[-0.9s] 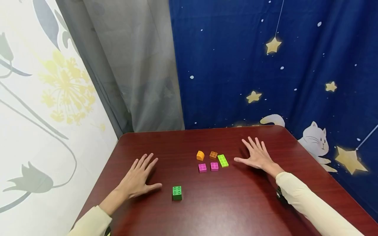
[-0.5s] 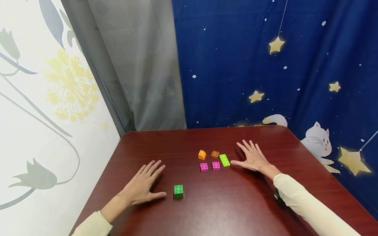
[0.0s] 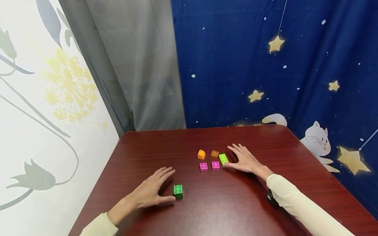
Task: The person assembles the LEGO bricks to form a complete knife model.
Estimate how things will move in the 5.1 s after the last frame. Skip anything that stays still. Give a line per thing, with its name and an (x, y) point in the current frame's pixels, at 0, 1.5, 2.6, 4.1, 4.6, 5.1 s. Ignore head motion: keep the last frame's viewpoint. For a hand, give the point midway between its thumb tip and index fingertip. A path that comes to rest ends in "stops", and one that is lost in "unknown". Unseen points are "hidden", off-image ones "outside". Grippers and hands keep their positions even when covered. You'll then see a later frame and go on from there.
dark green LEGO block: (178, 191) (183, 187) (186, 179) (187, 184) stops
long lime green LEGO brick: (224, 159) (226, 160) (214, 160) (185, 177) stops
left hand: (172, 185) (180, 189) (184, 182) stops
right hand: (224, 156) (220, 161) (208, 161) (179, 179) (179, 179) (182, 178)

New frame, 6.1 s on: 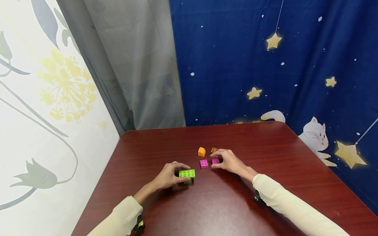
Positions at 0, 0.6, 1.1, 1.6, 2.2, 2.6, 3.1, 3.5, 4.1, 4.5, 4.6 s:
pink square LEGO brick: (216, 162) (216, 161) (208, 161) (197, 164) (190, 167) (187, 170) stops
right hand: (208, 162) (209, 162) (202, 163) (191, 167) (184, 170) (181, 172) (181, 174) (182, 173) (196, 163) stops

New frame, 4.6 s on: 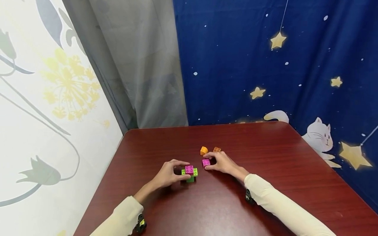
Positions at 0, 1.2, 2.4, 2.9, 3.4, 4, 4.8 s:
pink square LEGO brick: (206, 163) (199, 159) (189, 165) stops
right hand: (201, 163) (193, 160) (184, 166) (183, 168) (185, 166) (201, 158) (211, 150)

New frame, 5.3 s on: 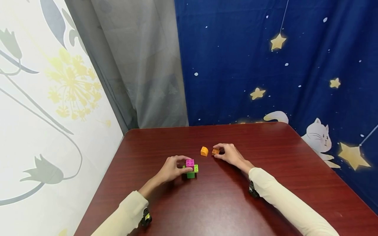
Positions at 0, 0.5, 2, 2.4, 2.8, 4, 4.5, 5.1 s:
brown square LEGO brick: (216, 152) (210, 153) (190, 159) stops
right hand: (211, 152) (205, 154) (185, 160) (184, 161) (185, 161) (200, 150) stops

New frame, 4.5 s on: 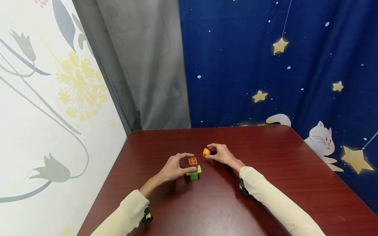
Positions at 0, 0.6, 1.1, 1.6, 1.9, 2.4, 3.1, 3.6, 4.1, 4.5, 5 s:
orange curved LEGO brick: (206, 153) (207, 152) (205, 152) (201, 152) (198, 151) (194, 155) (193, 156) stops
right hand: (203, 152) (202, 153) (200, 153) (195, 152) (193, 151) (189, 156) (188, 157) stops

